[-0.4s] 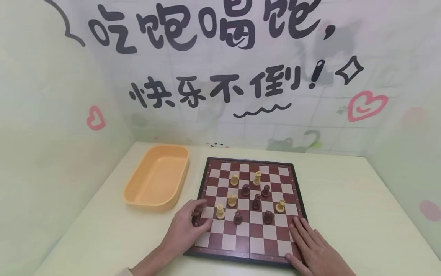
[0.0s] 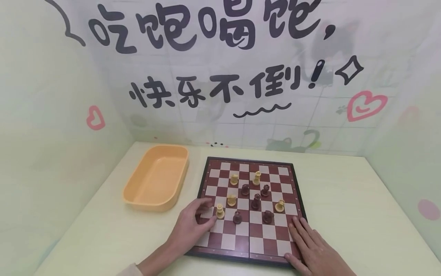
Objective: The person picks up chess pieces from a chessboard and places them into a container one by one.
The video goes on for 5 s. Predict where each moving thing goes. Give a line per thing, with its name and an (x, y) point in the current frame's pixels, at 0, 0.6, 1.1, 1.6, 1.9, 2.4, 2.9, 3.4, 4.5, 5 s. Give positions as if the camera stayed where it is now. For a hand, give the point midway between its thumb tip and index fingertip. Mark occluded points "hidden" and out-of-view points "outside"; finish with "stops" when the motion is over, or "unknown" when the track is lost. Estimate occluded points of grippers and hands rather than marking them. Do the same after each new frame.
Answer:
cream chess queen: (220, 212) (220, 210) (220, 211) (219, 209) (214, 197) (215, 201) (217, 203) (215, 202) (207, 201) (205, 198)
left hand: (209, 209) (218, 210) (217, 212) (215, 208) (212, 197) (212, 201) (214, 204) (213, 203) (204, 201) (200, 198)

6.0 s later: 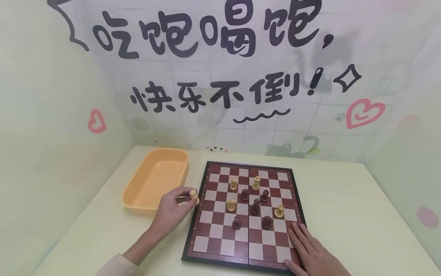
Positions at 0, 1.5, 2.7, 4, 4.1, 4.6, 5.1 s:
cream chess queen: (194, 197) (181, 190) (161, 186) (166, 199) stops
left hand: (191, 197) (177, 190) (158, 186) (149, 178) (148, 178) (155, 178) (162, 179)

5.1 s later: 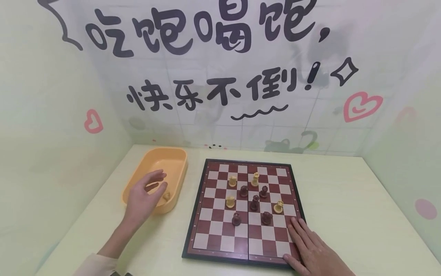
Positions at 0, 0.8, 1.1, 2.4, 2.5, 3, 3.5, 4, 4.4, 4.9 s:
left hand: (160, 177) (170, 178) (173, 178) (191, 183) (193, 184) (202, 187) (211, 191) (218, 197) (222, 199) (226, 200)

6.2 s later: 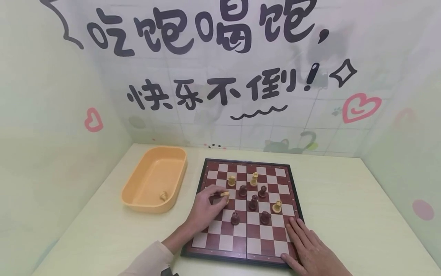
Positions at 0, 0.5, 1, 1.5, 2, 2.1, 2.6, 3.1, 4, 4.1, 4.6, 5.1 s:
cream chess knight: (225, 196) (223, 194) (216, 194) (211, 191) (204, 187) (203, 187) (197, 185) (189, 180) (177, 173) (174, 173) (166, 171) (166, 195)
left hand: (222, 195) (220, 194) (213, 194) (209, 191) (202, 187) (201, 187) (194, 185) (186, 180) (173, 172) (171, 172) (163, 169) (159, 169)

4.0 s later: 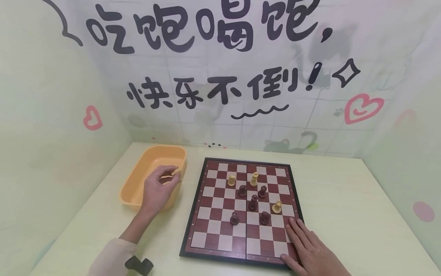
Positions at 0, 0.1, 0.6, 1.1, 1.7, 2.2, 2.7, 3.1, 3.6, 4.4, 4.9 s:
cream chess knight: (176, 172) (174, 173) (165, 171) (166, 195) stops
left hand: (173, 171) (171, 171) (163, 168) (159, 168) (167, 170) (180, 173) (196, 184) (199, 186) (206, 191) (218, 199) (223, 206)

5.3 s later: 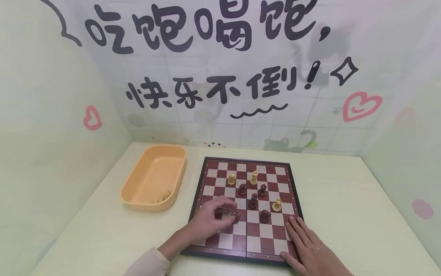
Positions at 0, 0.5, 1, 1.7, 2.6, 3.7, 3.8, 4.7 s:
dark brown chess pawn: (235, 217) (235, 216) (235, 216) (232, 212) (225, 205) (211, 196) (209, 194) (191, 184)
left hand: (231, 213) (233, 215) (233, 215) (230, 208) (224, 203) (208, 193) (206, 191) (187, 181)

